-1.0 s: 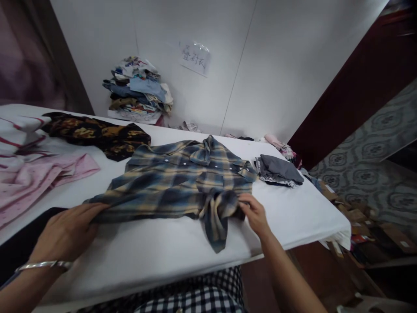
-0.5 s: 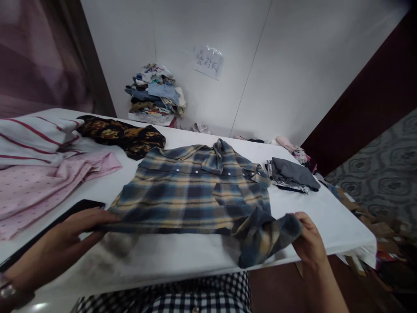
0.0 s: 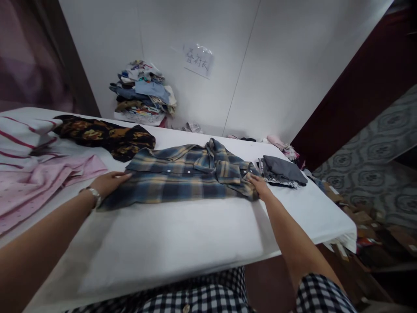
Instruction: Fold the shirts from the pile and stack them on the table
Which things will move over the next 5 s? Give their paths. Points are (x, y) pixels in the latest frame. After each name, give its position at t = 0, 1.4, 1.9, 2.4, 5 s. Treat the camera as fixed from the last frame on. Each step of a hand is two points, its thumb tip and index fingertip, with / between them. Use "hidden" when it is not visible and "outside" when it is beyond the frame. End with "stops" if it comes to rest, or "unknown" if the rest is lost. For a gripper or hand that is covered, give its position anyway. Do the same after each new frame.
right hand: (248, 176)/(249, 175) (247, 152)/(247, 152) (251, 190)/(252, 194) (249, 177)/(249, 179) unknown

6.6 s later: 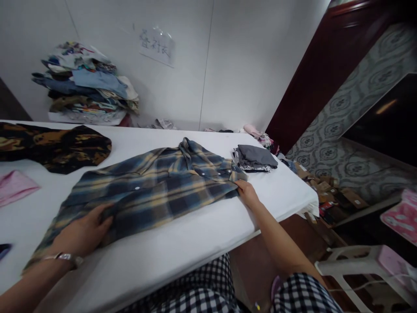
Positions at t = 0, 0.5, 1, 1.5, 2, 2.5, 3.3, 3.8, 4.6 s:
blue and yellow plaid shirt: (156, 190) (161, 188) (165, 189) (164, 191) (172, 191) (165, 192) (170, 189) (160, 193) (156, 194)
left hand: (111, 211)/(109, 204) (133, 202)/(129, 189) (146, 195)/(146, 190) (194, 163)/(187, 164) (187, 141)/(187, 148) (148, 171)/(142, 165) (149, 169)/(143, 169) (94, 173)/(104, 174) (152, 193)/(156, 193)
right hand: (239, 186)/(232, 182) (222, 186)/(216, 173) (200, 188)/(200, 178) (197, 191)/(198, 179) (210, 169)/(209, 161) (206, 133)/(206, 127) (214, 112)/(220, 106) (242, 127)/(242, 119) (214, 174)/(215, 160)

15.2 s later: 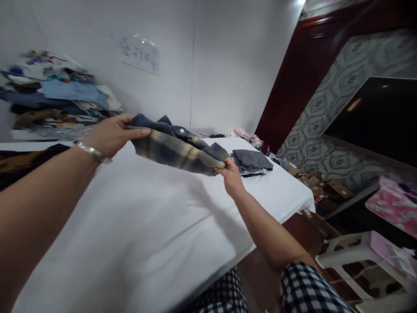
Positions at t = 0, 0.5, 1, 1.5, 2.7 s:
blue and yellow plaid shirt: (179, 146) (169, 218) (168, 222) (172, 220) (175, 221)
right hand: (214, 169)/(215, 161) (216, 223)/(210, 222) (206, 207)/(205, 195) (199, 197)/(197, 190) (199, 231)/(190, 235)

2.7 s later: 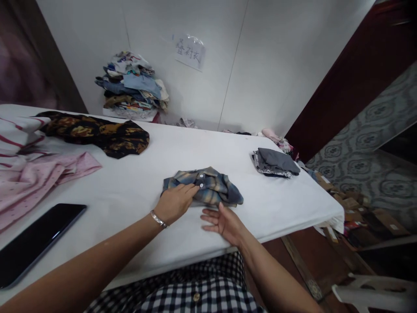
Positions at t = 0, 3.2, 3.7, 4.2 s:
blue and yellow plaid shirt: (204, 188) (248, 163) stops
white shirt with red stripes: (20, 136) (20, 136) outside (185, 181)
left hand: (189, 197)/(199, 190) outside outside (204, 198)/(203, 192)

